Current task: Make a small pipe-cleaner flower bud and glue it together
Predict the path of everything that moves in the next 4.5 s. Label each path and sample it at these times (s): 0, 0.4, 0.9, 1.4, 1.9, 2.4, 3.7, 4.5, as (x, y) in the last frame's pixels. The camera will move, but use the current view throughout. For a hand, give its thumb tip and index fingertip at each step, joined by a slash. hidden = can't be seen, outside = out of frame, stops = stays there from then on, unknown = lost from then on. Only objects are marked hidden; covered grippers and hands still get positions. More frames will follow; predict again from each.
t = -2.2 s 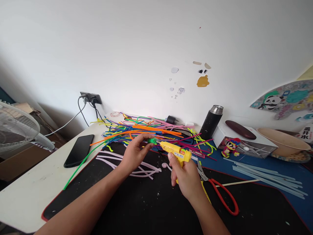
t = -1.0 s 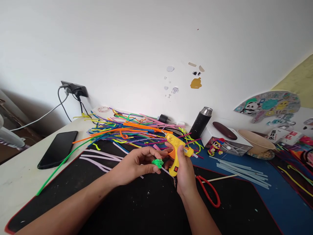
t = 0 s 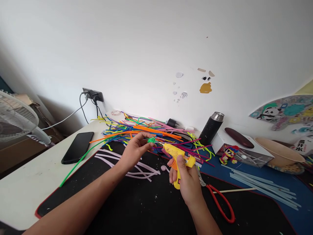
right hand: (178, 154)/(169, 164) (177, 154)/(170, 169) (176, 154)/(169, 172) stops

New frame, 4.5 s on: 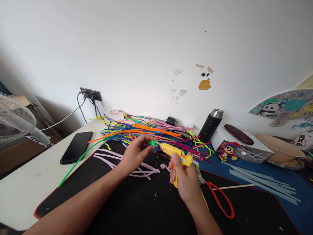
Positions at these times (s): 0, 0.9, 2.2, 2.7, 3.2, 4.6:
yellow hot glue gun: (176, 155) (176, 154) (161, 158) (151, 167) (147, 175) (147, 175)
green pipe-cleaner bud: (153, 144) (153, 143) (138, 129) (140, 131) (143, 134) (153, 142)
left hand: (155, 146)/(155, 141) (157, 146)/(155, 141) (142, 130)/(140, 129) (144, 131)/(142, 130) (148, 135)/(145, 132) (155, 144)/(154, 140)
right hand: (174, 152)/(170, 172) (174, 152)/(168, 166) (153, 161)/(157, 160) (150, 174)/(152, 168) (164, 164)/(162, 165) (164, 167)/(164, 167)

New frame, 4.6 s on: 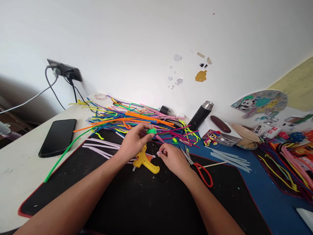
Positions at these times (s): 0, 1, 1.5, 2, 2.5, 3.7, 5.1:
green pipe-cleaner bud: (152, 131) (153, 133) (157, 137) (158, 139) stops
pale pink pipe cleaner with coiled end: (159, 154) (164, 157) (161, 159) (162, 162) (163, 164) (164, 162) (163, 161)
left hand: (155, 133)/(153, 130) (158, 136)/(154, 132) (163, 141)/(158, 136) (165, 144)/(160, 138) (166, 144)/(160, 139) (162, 144)/(161, 140) (160, 143)/(161, 140)
right hand: (160, 153)/(160, 153) (161, 135)/(161, 141) (165, 136)/(166, 144) (165, 137)/(166, 146) (165, 138)/(167, 146) (164, 138)/(167, 148) (165, 136)/(162, 145)

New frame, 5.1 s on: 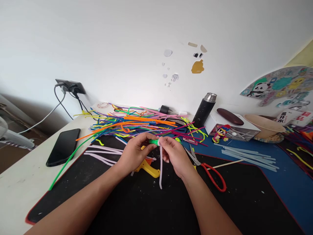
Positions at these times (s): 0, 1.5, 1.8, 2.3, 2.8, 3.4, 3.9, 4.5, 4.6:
pale pink pipe cleaner with coiled end: (161, 163) (163, 164) (164, 163) (163, 166) (164, 167) (164, 169) (162, 169) (162, 163) (161, 163)
left hand: (156, 144)/(157, 141) (155, 144)/(156, 141) (156, 144)/(157, 140) (159, 142)/(156, 138) (158, 142)/(156, 131) (156, 143)/(160, 137) (157, 144)/(159, 140) (155, 141)/(156, 137) (154, 141)/(157, 137)

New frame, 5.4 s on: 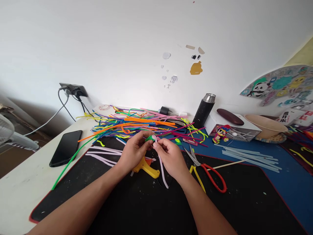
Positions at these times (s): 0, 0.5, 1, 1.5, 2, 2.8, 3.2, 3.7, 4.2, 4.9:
right hand: (154, 143)/(155, 150) (154, 142)/(155, 150) (155, 140)/(156, 141) (156, 140)/(157, 142) (156, 139)/(156, 139) (157, 139)/(156, 136) (156, 140)/(155, 141) (155, 142)/(153, 141) stops

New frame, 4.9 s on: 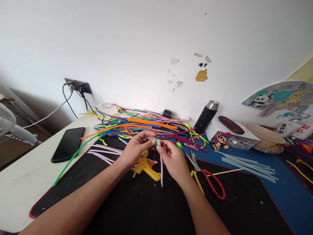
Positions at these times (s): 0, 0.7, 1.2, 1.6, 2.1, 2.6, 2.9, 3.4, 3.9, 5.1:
pale pink pipe cleaner with coiled end: (161, 164) (168, 167) (160, 142) (158, 145) (157, 146) (156, 147) (157, 146) (160, 147) (161, 149) (160, 145)
left hand: (157, 140)/(155, 136) (161, 144)/(159, 143) (159, 140)/(154, 138) (158, 140)/(153, 138) (157, 140)/(153, 138) (154, 142)/(153, 141) (154, 144)/(155, 143) (156, 147)/(157, 147) (158, 149)/(158, 149) (159, 144)/(157, 143)
right hand: (158, 145)/(156, 144) (159, 143)/(158, 148) (158, 146)/(156, 148) (157, 149)/(154, 148) (156, 151)/(154, 152) (157, 151)/(156, 155) (159, 150)/(158, 155) (162, 147)/(160, 150) (164, 144)/(163, 149) (163, 143)/(162, 149)

